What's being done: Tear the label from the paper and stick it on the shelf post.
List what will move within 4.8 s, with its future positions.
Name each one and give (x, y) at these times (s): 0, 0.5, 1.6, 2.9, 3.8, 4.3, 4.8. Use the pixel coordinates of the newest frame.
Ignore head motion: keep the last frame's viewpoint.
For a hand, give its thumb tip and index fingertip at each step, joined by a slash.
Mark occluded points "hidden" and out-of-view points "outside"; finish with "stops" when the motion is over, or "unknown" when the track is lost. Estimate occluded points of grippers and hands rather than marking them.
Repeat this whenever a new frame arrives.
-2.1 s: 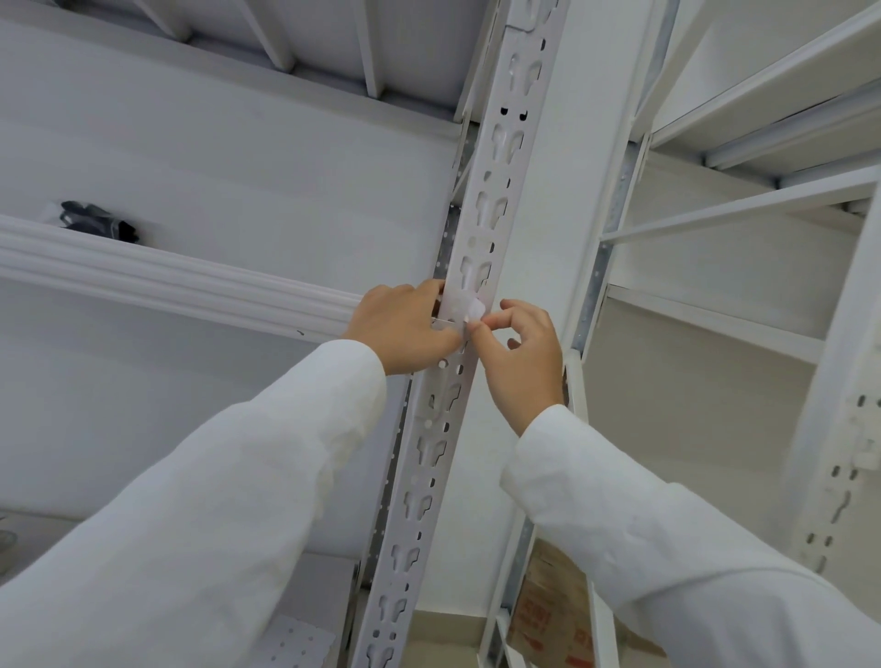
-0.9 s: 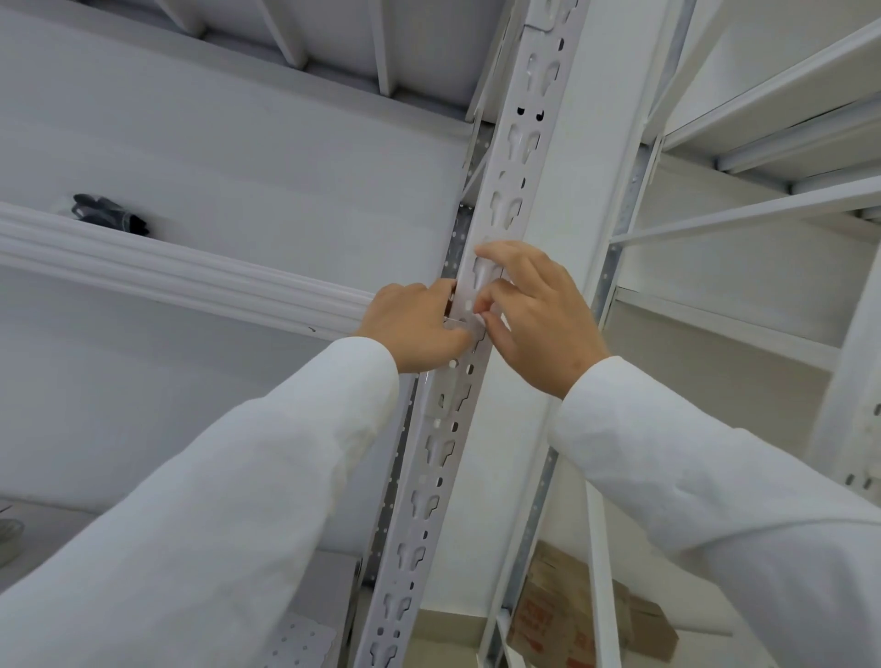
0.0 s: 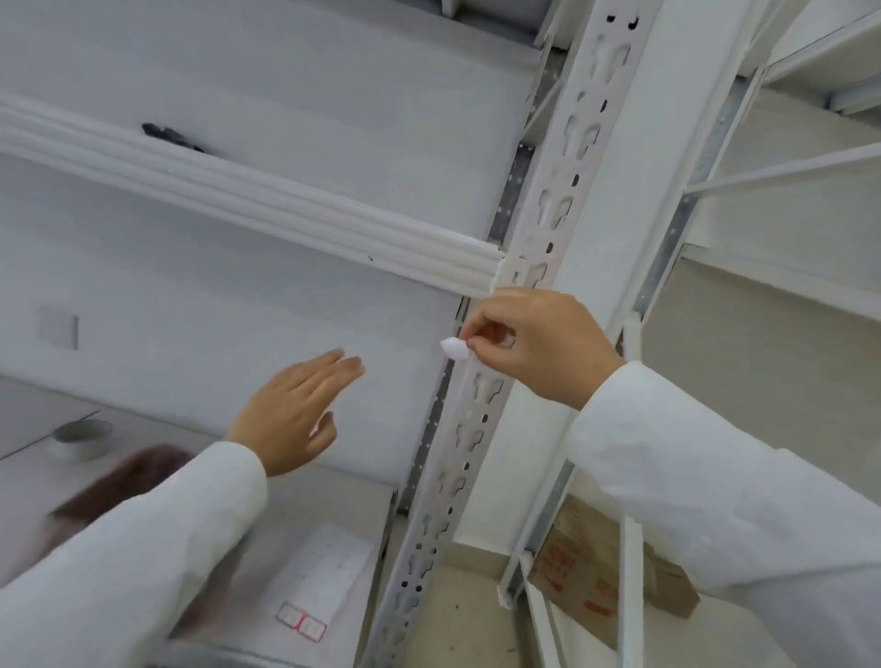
small white old label: (454, 348) (191, 479) (183, 484) (183, 484) (183, 484) hidden hidden
white label backing sheet: (318, 580) (318, 580) (318, 580) (261, 541) (296, 518) (288, 537) (279, 508)
red-bordered label marked 3-2: (289, 616) (289, 616) (289, 616) (301, 500) (314, 477) (304, 493) (272, 480)
left hand: (326, 417)/(354, 373) (149, 444)/(164, 438) (147, 470)/(167, 467) (307, 493)/(311, 450) (312, 460)/(312, 493) (309, 481)/(295, 503) (273, 461)/(255, 496)
right hand: (467, 336)/(464, 342) (213, 470)/(206, 476) (214, 494)/(205, 494) (303, 503)/(287, 503) (320, 468)/(306, 473) (321, 463)/(300, 483) (314, 480)/(326, 508)

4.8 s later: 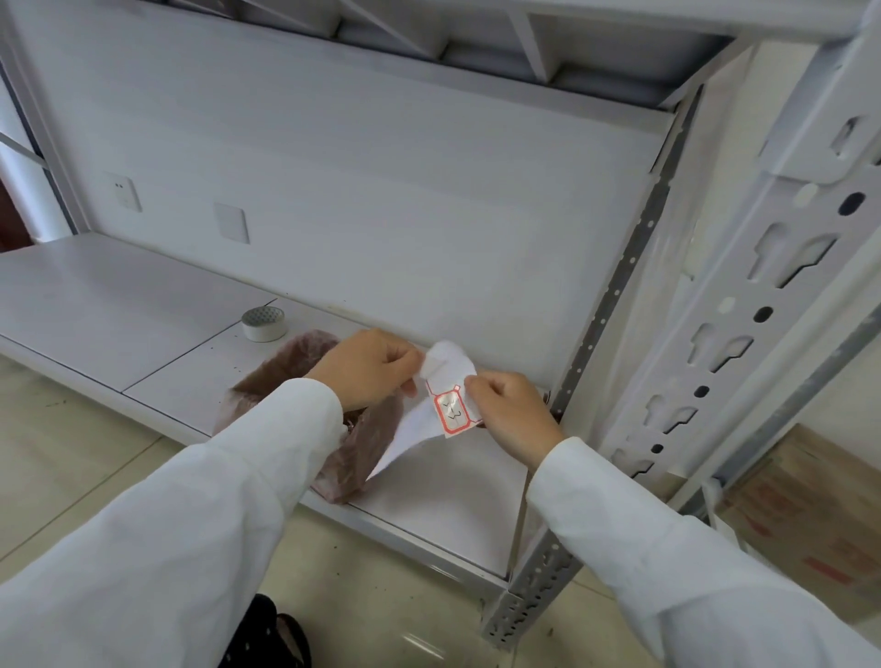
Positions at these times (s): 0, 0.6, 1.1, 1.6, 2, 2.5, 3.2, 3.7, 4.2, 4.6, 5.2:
white label backing sheet: (427, 409) (457, 495) (469, 501) stops
red-bordered label marked 3-2: (418, 375) (424, 386) (422, 348) (404, 325) (455, 268) hidden outside outside outside outside outside
left hand: (417, 353)/(400, 392) (423, 360)/(397, 376) (440, 330)/(432, 332) (436, 309)/(437, 306) (436, 268)/(449, 272) unknown
right hand: (465, 380)/(480, 413) (441, 538)/(448, 509) (400, 332)/(380, 358) (409, 317)/(405, 320) (504, 271)/(470, 262) unknown

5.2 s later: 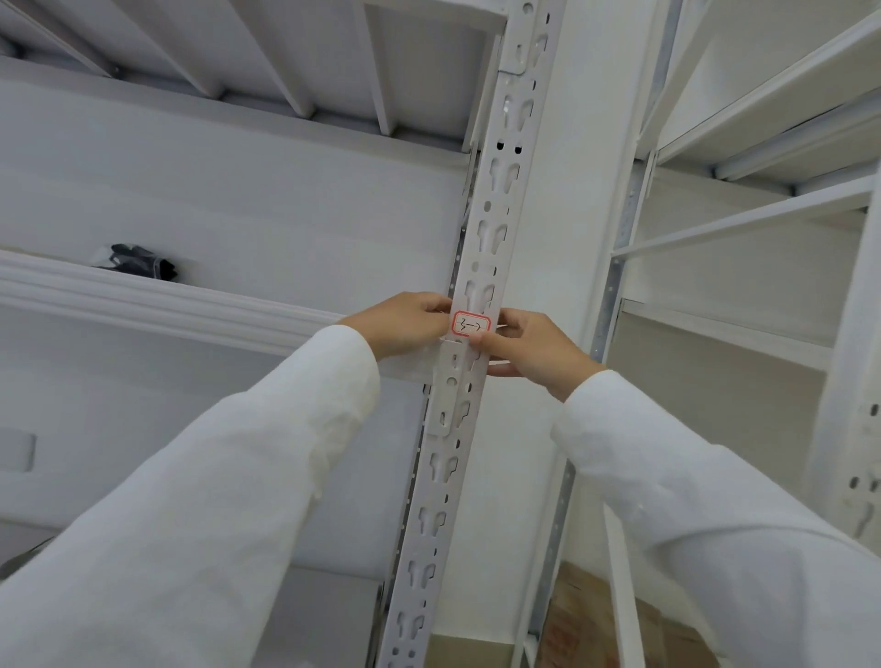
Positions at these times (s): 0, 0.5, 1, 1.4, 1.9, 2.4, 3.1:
left hand: (447, 324)/(466, 313) (476, 304)/(458, 320) (456, 322)/(458, 318) (457, 323)/(464, 318) (435, 325)/(465, 316) (436, 319)/(468, 317) (446, 319)/(472, 315)
right hand: (466, 334)/(464, 321) (479, 312)/(468, 331) (454, 331)/(460, 329) (462, 314)/(460, 332) (459, 309)/(462, 333) (454, 334)/(458, 329) (474, 344)/(462, 325)

